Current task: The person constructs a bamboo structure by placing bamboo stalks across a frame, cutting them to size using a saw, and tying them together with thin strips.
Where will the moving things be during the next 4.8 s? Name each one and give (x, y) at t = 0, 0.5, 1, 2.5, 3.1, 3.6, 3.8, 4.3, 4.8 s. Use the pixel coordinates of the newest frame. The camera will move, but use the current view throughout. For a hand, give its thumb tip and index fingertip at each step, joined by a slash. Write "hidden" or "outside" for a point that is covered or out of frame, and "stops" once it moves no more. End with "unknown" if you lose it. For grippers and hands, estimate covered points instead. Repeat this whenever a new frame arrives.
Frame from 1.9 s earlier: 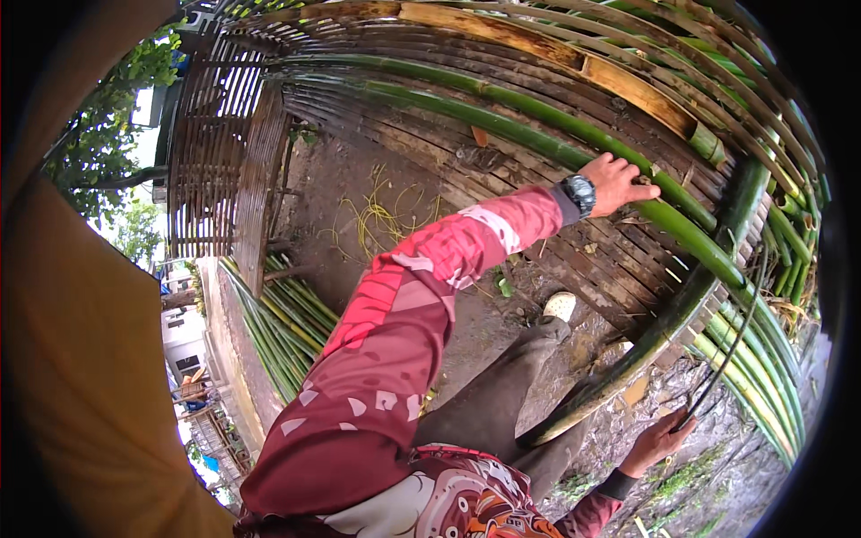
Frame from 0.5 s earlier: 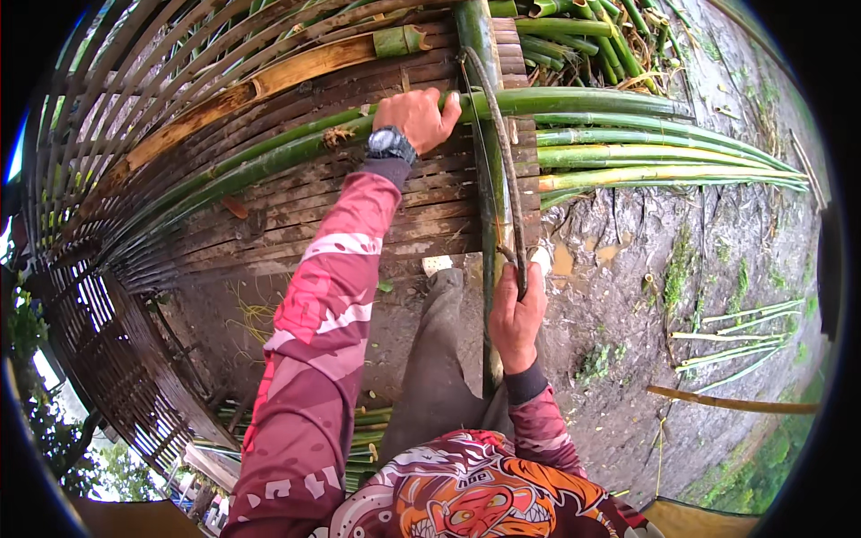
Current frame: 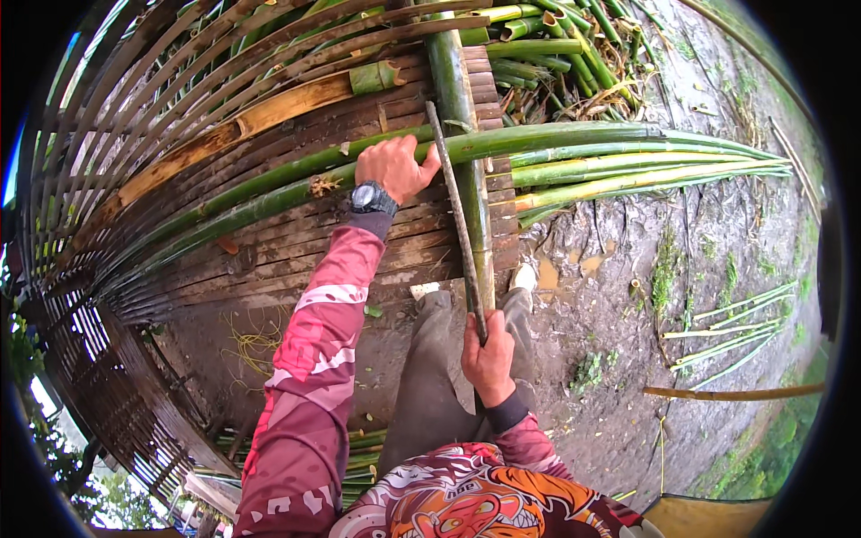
metal bow saw: (456, 215) (445, 168) (605, 195) (611, 235) (606, 168) (600, 145) (611, 239) (607, 196) (604, 176)
dark green bamboo pole: (330, 182) (325, 186) (439, 199) (428, 194) (442, 192) (440, 197) (429, 196) (428, 194) (431, 202)
left hand: (436, 149)/(407, 155) (431, 173)/(409, 145) (572, 202)/(545, 170) (526, 178)/(517, 167) (539, 184)/(527, 169) (537, 180)/(530, 167) (528, 178)/(516, 163) (534, 180)/(518, 158) (540, 201)/(524, 179)
right hand: (469, 320)/(478, 320) (461, 256)/(468, 253) (608, 272)/(605, 281) (620, 310)/(615, 301) (609, 229)/(607, 233) (606, 193)/(603, 203) (617, 315)/(615, 300) (612, 259)/(610, 253) (613, 213)/(613, 224)

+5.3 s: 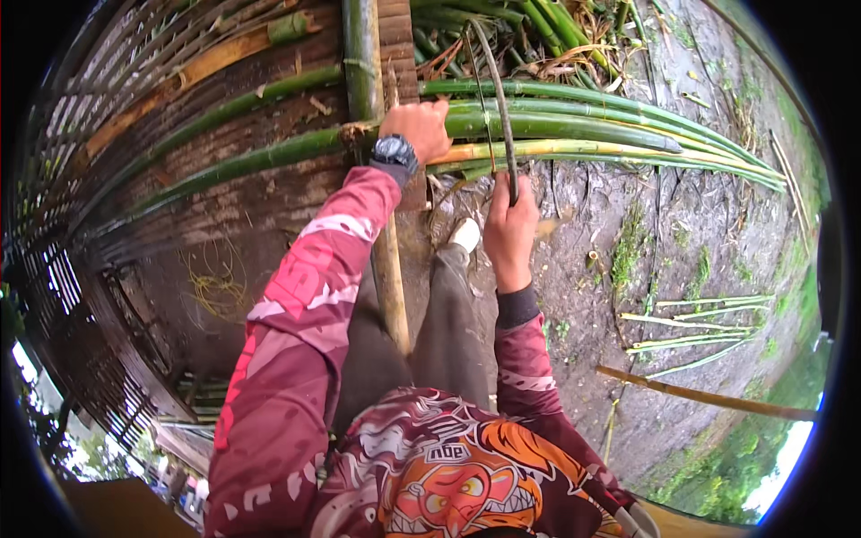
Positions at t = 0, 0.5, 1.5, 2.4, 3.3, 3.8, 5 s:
metal bow saw: (498, 114) (512, 168) (494, 107) (497, 98) (530, 143) (523, 176) (537, 131)
dark green bamboo pole: (334, 139) (329, 140) (329, 137) (305, 131) (323, 118) (340, 125) (348, 142)
left hand: (446, 130)/(434, 108) (443, 133)/(432, 111) (438, 124)/(432, 110) (435, 121)/(431, 103) (474, 89)/(441, 77) (482, 101)/(434, 101) (470, 129)/(466, 116)
right hand: (501, 172)/(502, 178) (517, 262)/(516, 257) (500, 158)/(501, 167) (495, 178)/(494, 184) (531, 225)/(525, 238) (517, 263)/(522, 270) (534, 195)/(534, 203)

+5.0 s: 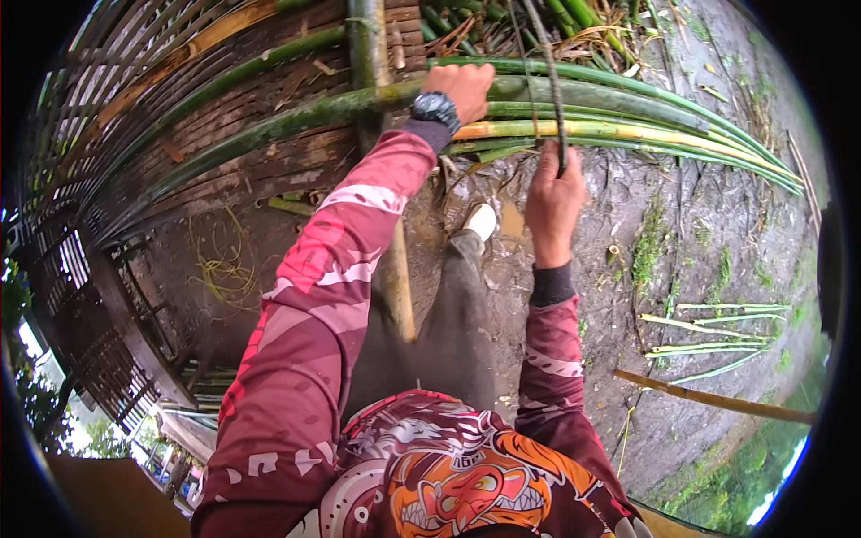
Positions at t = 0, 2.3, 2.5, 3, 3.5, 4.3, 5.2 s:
metal bow saw: (546, 78) (554, 129) (543, 57) (547, 55) (564, 94) (316, 48) (316, 48)
dark green bamboo pole: (352, 104) (358, 99) (364, 94) (360, 97) (291, 117) (255, 209) (250, 383)
left hand: (479, 90)/(475, 78) (465, 90)/(454, 81) (476, 87)/(465, 78) (480, 92)/(465, 82) (427, 123)/(408, 57) (339, 199)/(336, 195) (286, 364)/(283, 356)
right hand: (548, 145)/(549, 158) (559, 219)/(557, 218) (546, 108)/(547, 125) (558, 129)/(557, 136) (593, 213)/(597, 227) (480, 187)/(458, 138) (373, 311)/(358, 295)

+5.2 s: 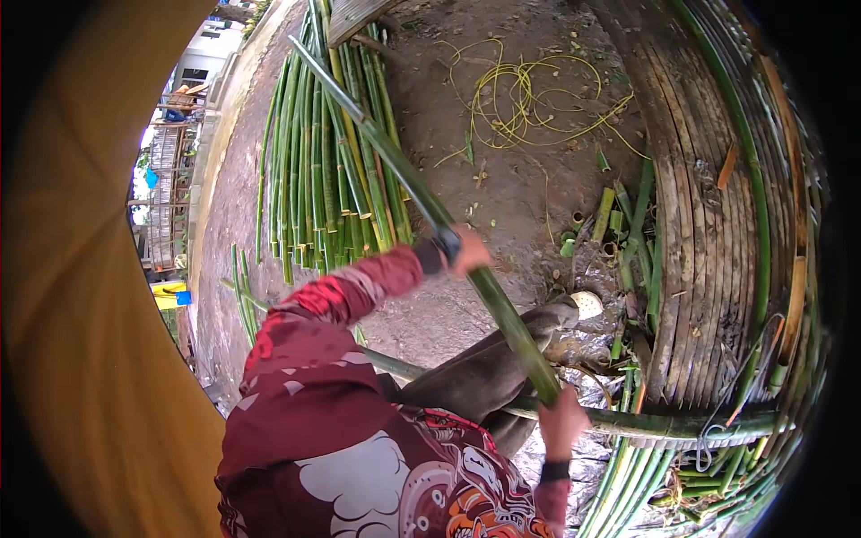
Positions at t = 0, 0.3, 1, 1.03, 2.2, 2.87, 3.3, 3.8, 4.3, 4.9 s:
dark green bamboo pole: (430, 208) (379, 165) (315, 173) (314, 162) hidden hidden hidden hidden hidden hidden
yellow-green bamboo pole: outside outside outside outside outside (623, 494) outside outside (712, 478) (716, 373)
left hand: (470, 275)/(479, 270) (434, 242)/(414, 224) (345, 277)/(326, 272) (322, 268)/(300, 267) (610, 420)/(638, 419) (616, 412)/(645, 408) (584, 521)/(611, 524) (618, 424)/(634, 403) (670, 101)/(711, 95) (710, 231)/(739, 239)
right hand: (542, 403)/(560, 397) (451, 315)/(467, 313) (527, 322)/(534, 314) (535, 325)/(542, 318) (573, 453)/(571, 445) (625, 424)/(622, 417) (559, 493)/(562, 485) (599, 459)/(602, 442) (608, 531)/outside (628, 518)/(645, 518)

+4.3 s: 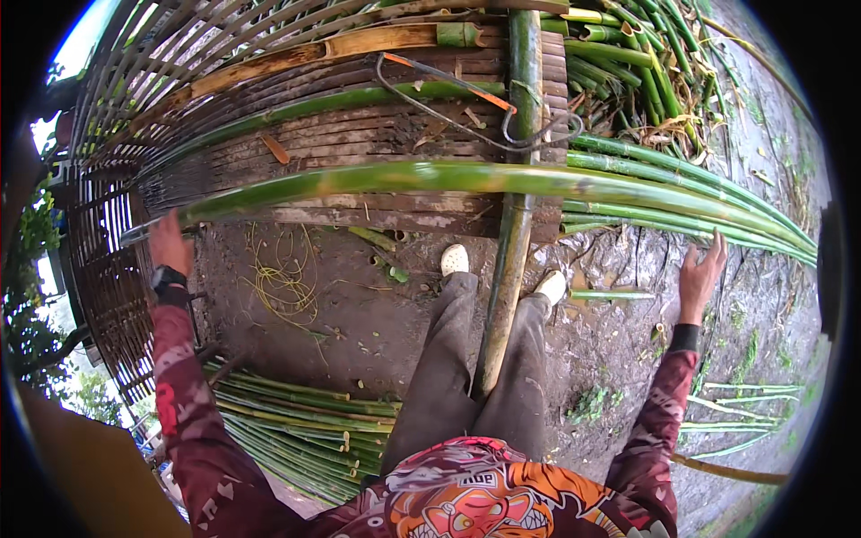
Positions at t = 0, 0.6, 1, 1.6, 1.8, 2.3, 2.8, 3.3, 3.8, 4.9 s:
metal bow saw: (471, 105) (471, 105) (471, 105) (471, 105) (471, 105) (471, 105) (471, 105) (471, 105) (498, 66) (529, 143)
yellow-green bamboo pole: (457, 178) (432, 158) (359, 182) (341, 191) (377, 191) (357, 178) (464, 154) (385, 143) (382, 137) (466, 108)
left hand: (203, 239)/(190, 206) (301, 185)/(301, 152) (249, 204)/(235, 168) (263, 198)/(261, 169) (265, 198)/(265, 170) (255, 189)/(246, 165) (356, 171)/(349, 123) (448, 142)/(449, 137) (457, 145)/(455, 131) (450, 121)/(437, 102)
right hand: (694, 245)/(716, 226) (694, 201)/(696, 175) (604, 212)/(598, 179) (619, 272)/(618, 210) (653, 266)/(650, 228) (605, 229)/(605, 194) (572, 181)/(584, 147) (542, 134)/(542, 108) (580, 83)/(566, 68) (522, 260)/(509, 274)

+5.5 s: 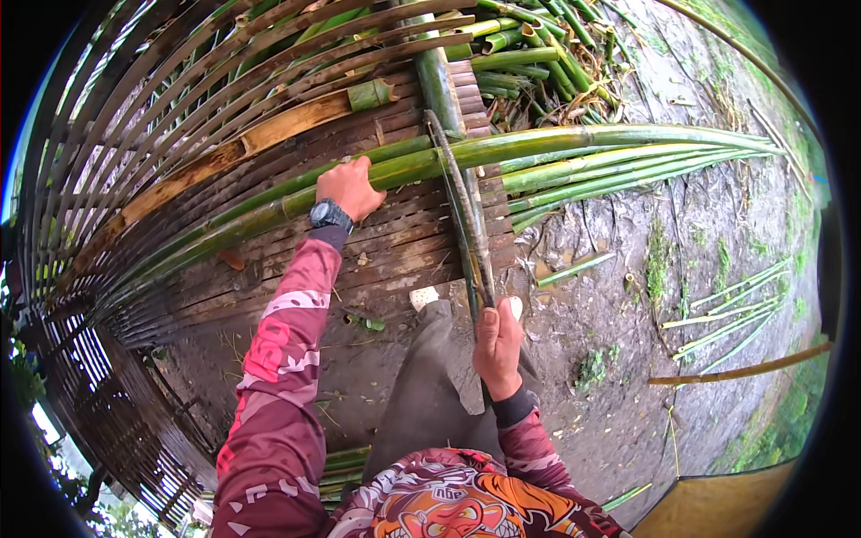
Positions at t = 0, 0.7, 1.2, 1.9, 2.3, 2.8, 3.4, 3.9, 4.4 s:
metal bow saw: (460, 208) (511, 196) (595, 223) (600, 227) (604, 264) (608, 265) (599, 229) (598, 200) (593, 190)
yellow-green bamboo pole: (404, 169) (442, 186) (518, 220) (541, 220) (542, 223) (541, 223) (542, 220) stops
left hand: (380, 189)/(363, 171) (422, 204)/(415, 178) (509, 233)/(506, 209) (526, 233)/(524, 212) (537, 237)/(526, 217) stops
right hand: (485, 310)/(485, 314) (521, 276)/(516, 283) (601, 296)/(592, 302) (611, 287)/(600, 296) (622, 325)/(614, 328) (622, 328)/(618, 322) (614, 303)/(612, 291) (614, 274)/(606, 270) (613, 255)/(600, 261)

